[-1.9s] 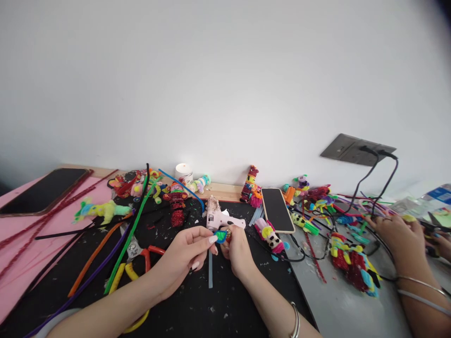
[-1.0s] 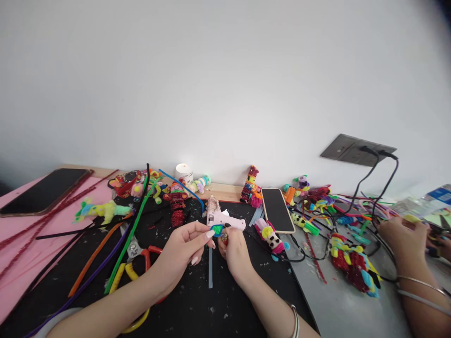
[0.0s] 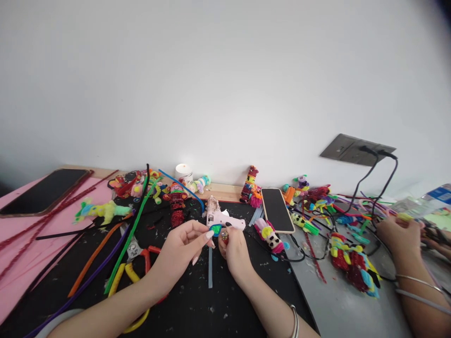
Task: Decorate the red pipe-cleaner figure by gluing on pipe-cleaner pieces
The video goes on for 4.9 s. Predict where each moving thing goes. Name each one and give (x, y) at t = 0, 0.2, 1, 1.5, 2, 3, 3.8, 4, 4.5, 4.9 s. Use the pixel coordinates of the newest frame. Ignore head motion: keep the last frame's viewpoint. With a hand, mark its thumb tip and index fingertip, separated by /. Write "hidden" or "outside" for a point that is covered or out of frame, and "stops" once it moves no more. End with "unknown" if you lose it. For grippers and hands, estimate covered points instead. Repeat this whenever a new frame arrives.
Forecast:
left hand: (213, 231)/(210, 235) (212, 236)/(208, 238) (209, 240)/(209, 241) (208, 239)/(209, 240) (207, 238)/(207, 240) (208, 238)/(208, 240) (208, 238)/(208, 241) (208, 238)/(208, 241) (209, 240)/(209, 244) (208, 229)/(205, 231)
right hand: (225, 227)/(229, 245) (226, 227)/(229, 244) (226, 222)/(227, 244) (227, 226)/(228, 243) (228, 223)/(228, 245) (226, 225)/(227, 245) (225, 224)/(227, 246) (224, 225)/(227, 245) (227, 224)/(227, 244) (234, 216)/(227, 238)

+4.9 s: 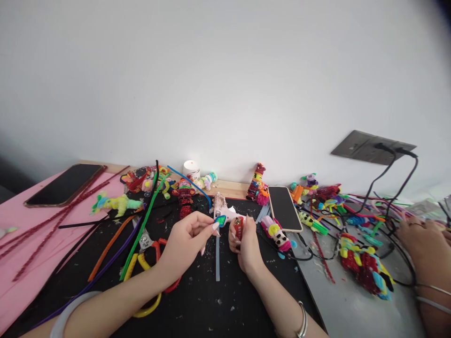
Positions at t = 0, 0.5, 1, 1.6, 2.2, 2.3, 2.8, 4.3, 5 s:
right hand: (241, 213)/(235, 234) (221, 224)/(221, 222) stops

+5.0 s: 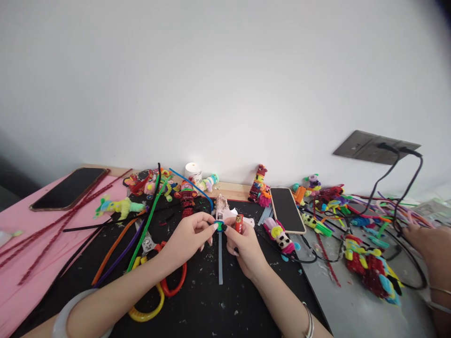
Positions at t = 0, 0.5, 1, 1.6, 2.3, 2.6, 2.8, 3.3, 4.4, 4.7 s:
right hand: (223, 225)/(225, 224) (224, 223)/(227, 224) (226, 223)/(228, 223) (225, 224)/(227, 222) (225, 223)/(228, 223) (224, 223)/(226, 225) (224, 223)/(225, 226) (224, 223)/(225, 229) (224, 226)/(228, 235) (226, 224)/(228, 236)

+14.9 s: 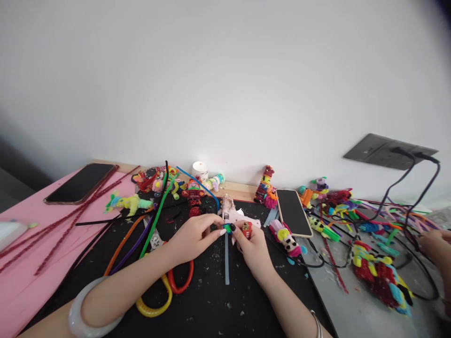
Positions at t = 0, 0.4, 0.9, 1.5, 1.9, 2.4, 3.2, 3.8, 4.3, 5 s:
green and blue pipe-cleaner piece: (228, 228) (226, 227) (225, 224) (233, 234) (230, 231) (232, 235) (230, 235) (231, 236) (231, 238) (232, 240)
small red patterned lighter: (247, 229) (244, 230) (246, 229) (241, 238) (240, 237) (241, 239) stops
left hand: (223, 230)/(224, 229) (224, 228)/(221, 232) (223, 222)/(220, 225) (230, 229)/(227, 236) (228, 227)/(226, 234) (231, 230)/(229, 238) (229, 229)/(226, 238) (229, 230)/(226, 238) (230, 231)/(227, 239) (230, 233)/(225, 242)
right hand: (231, 225)/(230, 233) (229, 227)/(228, 232) (233, 225)/(231, 229) (240, 227)/(243, 248) (240, 228)/(243, 247) (242, 225)/(241, 251) (239, 226)/(239, 254) stops

